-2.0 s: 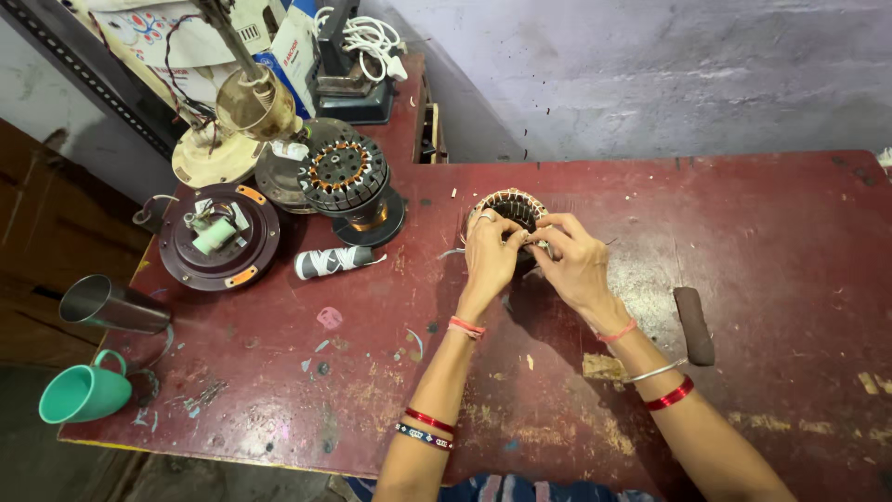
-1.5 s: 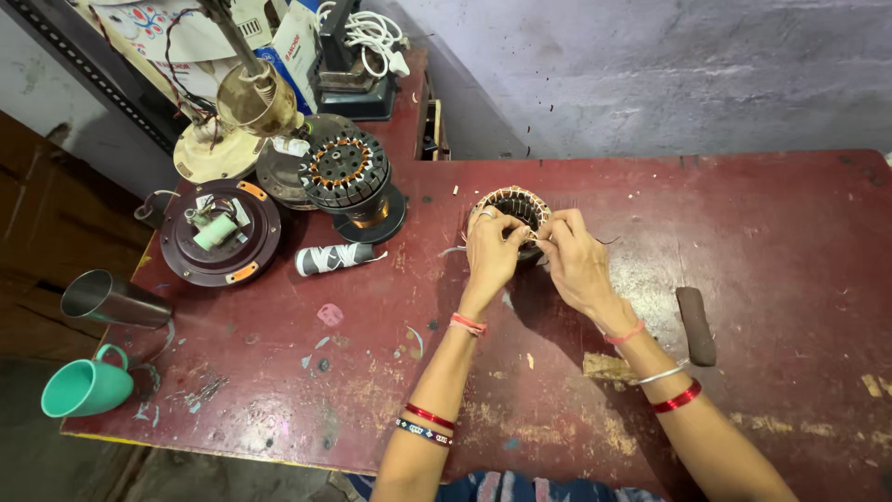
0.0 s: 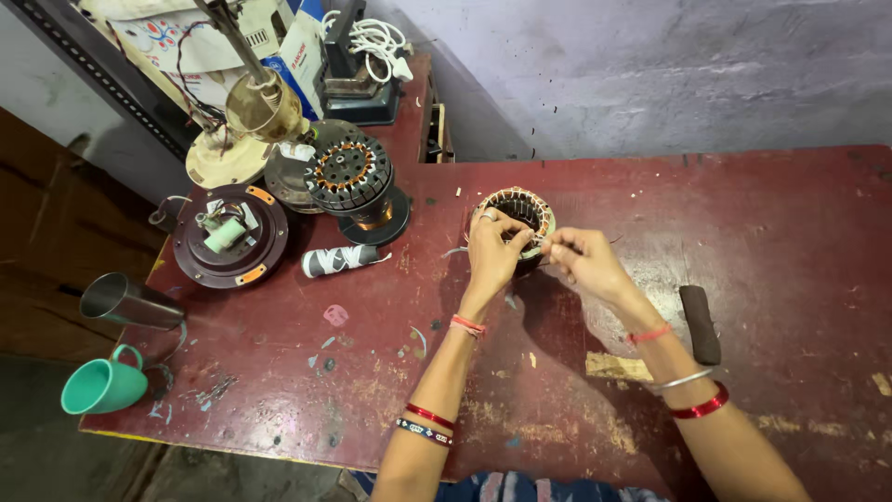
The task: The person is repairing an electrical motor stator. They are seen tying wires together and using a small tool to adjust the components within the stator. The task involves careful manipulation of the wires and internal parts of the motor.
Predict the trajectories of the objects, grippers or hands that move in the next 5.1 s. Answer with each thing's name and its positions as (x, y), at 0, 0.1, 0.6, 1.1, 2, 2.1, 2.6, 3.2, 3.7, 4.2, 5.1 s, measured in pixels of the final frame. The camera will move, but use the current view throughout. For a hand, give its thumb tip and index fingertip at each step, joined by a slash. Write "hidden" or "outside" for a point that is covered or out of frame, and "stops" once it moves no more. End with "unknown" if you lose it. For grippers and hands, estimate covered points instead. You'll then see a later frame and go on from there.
left hand: (530, 234)/(525, 231) (528, 233)/(524, 231) (547, 260)/(532, 216) (536, 254)/(527, 208) (531, 262)/(522, 236) (527, 245)/(526, 235) (523, 245)/(519, 240) (542, 255)/(547, 251) (547, 246)/(551, 247) (524, 259)/(519, 262) (520, 212)/(520, 223)
right hand: (550, 250)/(542, 253) (551, 241)/(543, 245) (548, 220)/(538, 223) (550, 233)/(539, 236) (551, 215)/(541, 217) (556, 215)/(543, 217) (575, 237)/(564, 235) (574, 251)/(567, 251) (573, 254)/(566, 258) (573, 253)/(566, 254) (568, 248)/(562, 247)

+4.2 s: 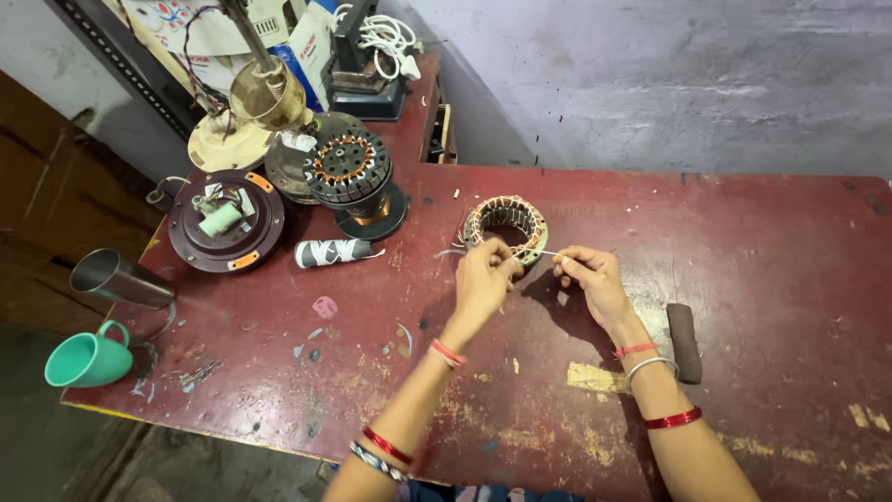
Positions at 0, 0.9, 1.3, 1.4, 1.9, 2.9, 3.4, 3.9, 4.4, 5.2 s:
white binding thread: (538, 252) (530, 245) (529, 242) (529, 241) (529, 240) (518, 225) (521, 229) (520, 227) (523, 235) (512, 231)
left hand: (514, 264)/(509, 266) (513, 216)/(513, 227) (521, 234)/(515, 224) (513, 247)/(521, 231) (514, 238)/(513, 237) (514, 232)/(513, 235) (513, 226)/(508, 235) (517, 227)/(517, 230) (518, 233)/(520, 228) (508, 224)/(505, 201)
right hand: (564, 261)/(557, 261) (558, 256)/(553, 254) (553, 237)/(542, 234) (553, 233)/(543, 231) (555, 226)/(545, 226) (531, 201)/(523, 204) (536, 201)/(530, 205) (521, 226)/(526, 219) (531, 232)/(530, 223) (530, 216)/(541, 209)

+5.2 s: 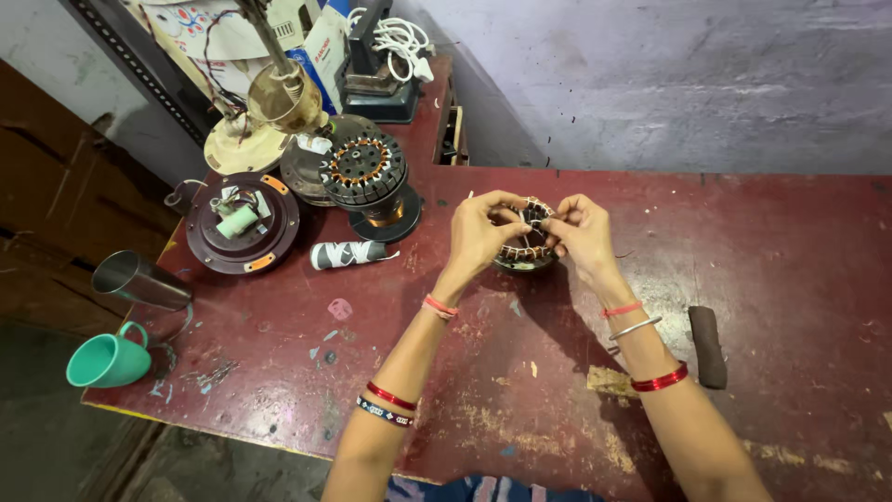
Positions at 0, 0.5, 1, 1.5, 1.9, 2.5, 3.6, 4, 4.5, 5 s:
left hand: (525, 228)/(522, 205) (541, 208)/(538, 192) (521, 205)/(512, 202) (530, 239)/(528, 230) (531, 242)/(527, 244) (531, 236)/(528, 237) (530, 233)/(529, 231) (531, 235)/(529, 235) stops
right hand: (547, 219)/(557, 212) (536, 240)/(530, 210) (539, 236)/(540, 199) (538, 235)/(535, 208) (539, 231)/(536, 212) (544, 237)/(537, 223) (543, 240)/(542, 216) (539, 241)/(546, 230) (534, 254)/(540, 232) (543, 239)/(543, 234)

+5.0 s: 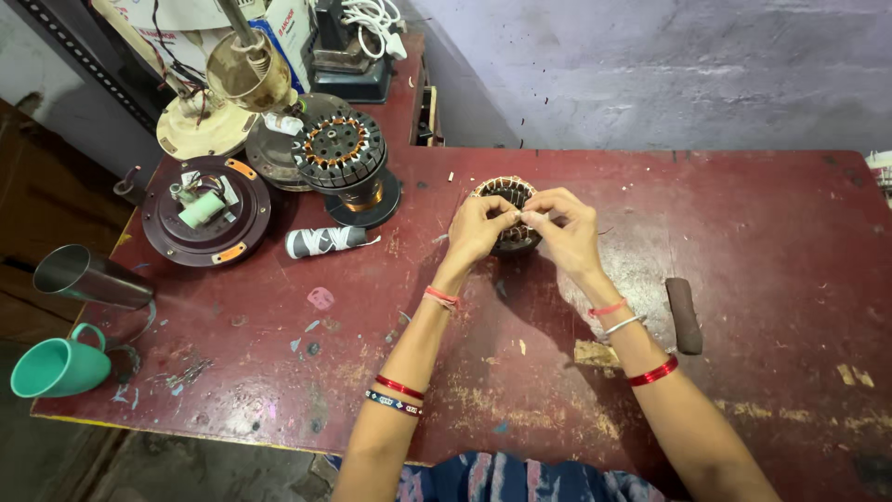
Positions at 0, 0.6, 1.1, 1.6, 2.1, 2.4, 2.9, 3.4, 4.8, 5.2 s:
white binding thread: (520, 216) (516, 224) (521, 224) (518, 229) (521, 234) (520, 230) (520, 229) (517, 233) (520, 245) (510, 228)
left hand: (515, 215)/(512, 217) (492, 199)/(489, 200) (514, 191)/(517, 199) (515, 208)/(520, 200) (513, 220)/(512, 219) (515, 215)/(514, 217) (508, 217)/(508, 217) (505, 219)/(499, 220) (517, 230)/(519, 224) (512, 235)/(509, 231)
right hand: (527, 217)/(527, 211) (540, 240)/(541, 238) (534, 247)/(537, 244) (535, 247)/(537, 242) (539, 247)/(536, 243) (538, 243)/(530, 240) (533, 230)/(531, 227) (532, 246)/(527, 239) (532, 247)/(524, 244) (518, 222)/(518, 220)

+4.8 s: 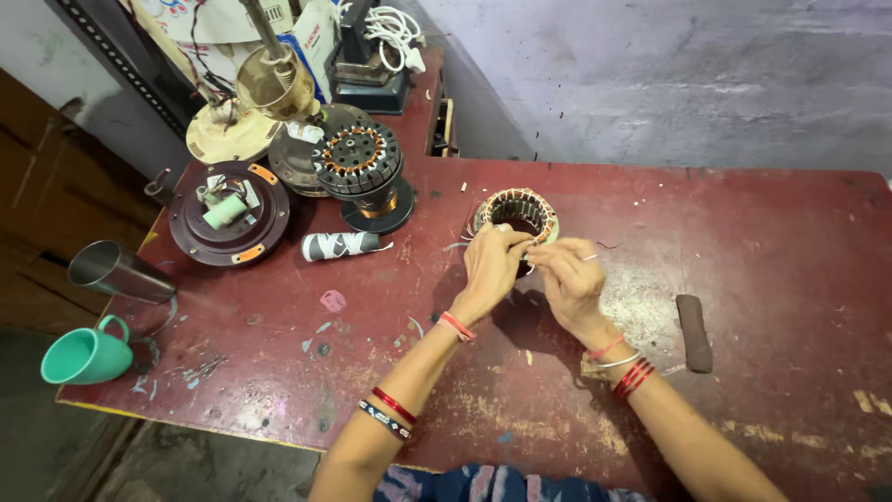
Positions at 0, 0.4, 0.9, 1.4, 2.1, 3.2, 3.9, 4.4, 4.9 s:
white binding thread: (530, 259) (520, 242) (530, 223) (524, 231) (525, 235) (519, 227) (524, 228) stops
right hand: (542, 262)/(534, 258) (529, 236)/(529, 235) (544, 211)/(546, 201) (535, 235)/(535, 222) (539, 239)/(533, 230) (535, 243)/(534, 236) (538, 240)/(531, 224) (537, 244)/(539, 232) (537, 244)/(532, 235)

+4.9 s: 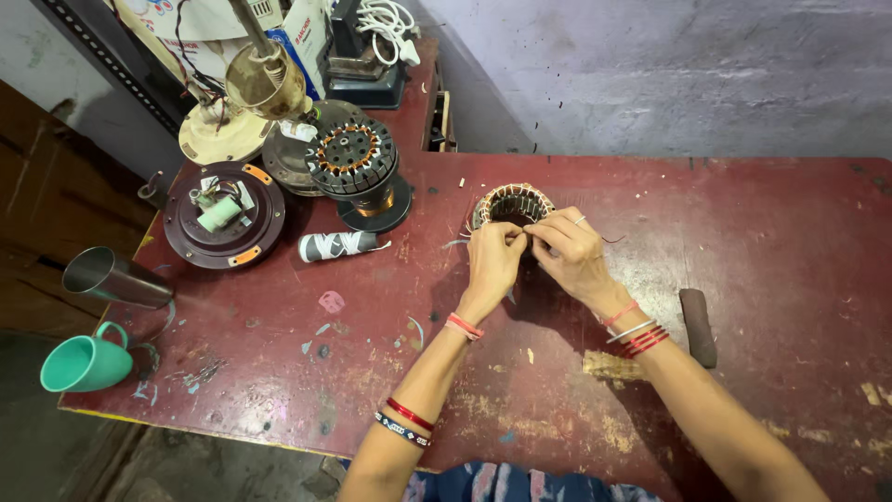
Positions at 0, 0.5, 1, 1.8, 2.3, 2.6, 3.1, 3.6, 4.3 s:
white binding thread: (525, 223) (526, 224) (530, 228) (532, 232) (536, 231) (537, 234) stops
right hand: (537, 235)/(531, 226) (534, 237)/(531, 229) (539, 236)/(536, 229) (537, 238)/(539, 230) (543, 237)/(544, 228) (548, 240)/(547, 232) (543, 241)/(541, 233) (546, 236)/(545, 227) (539, 250)/(553, 237)

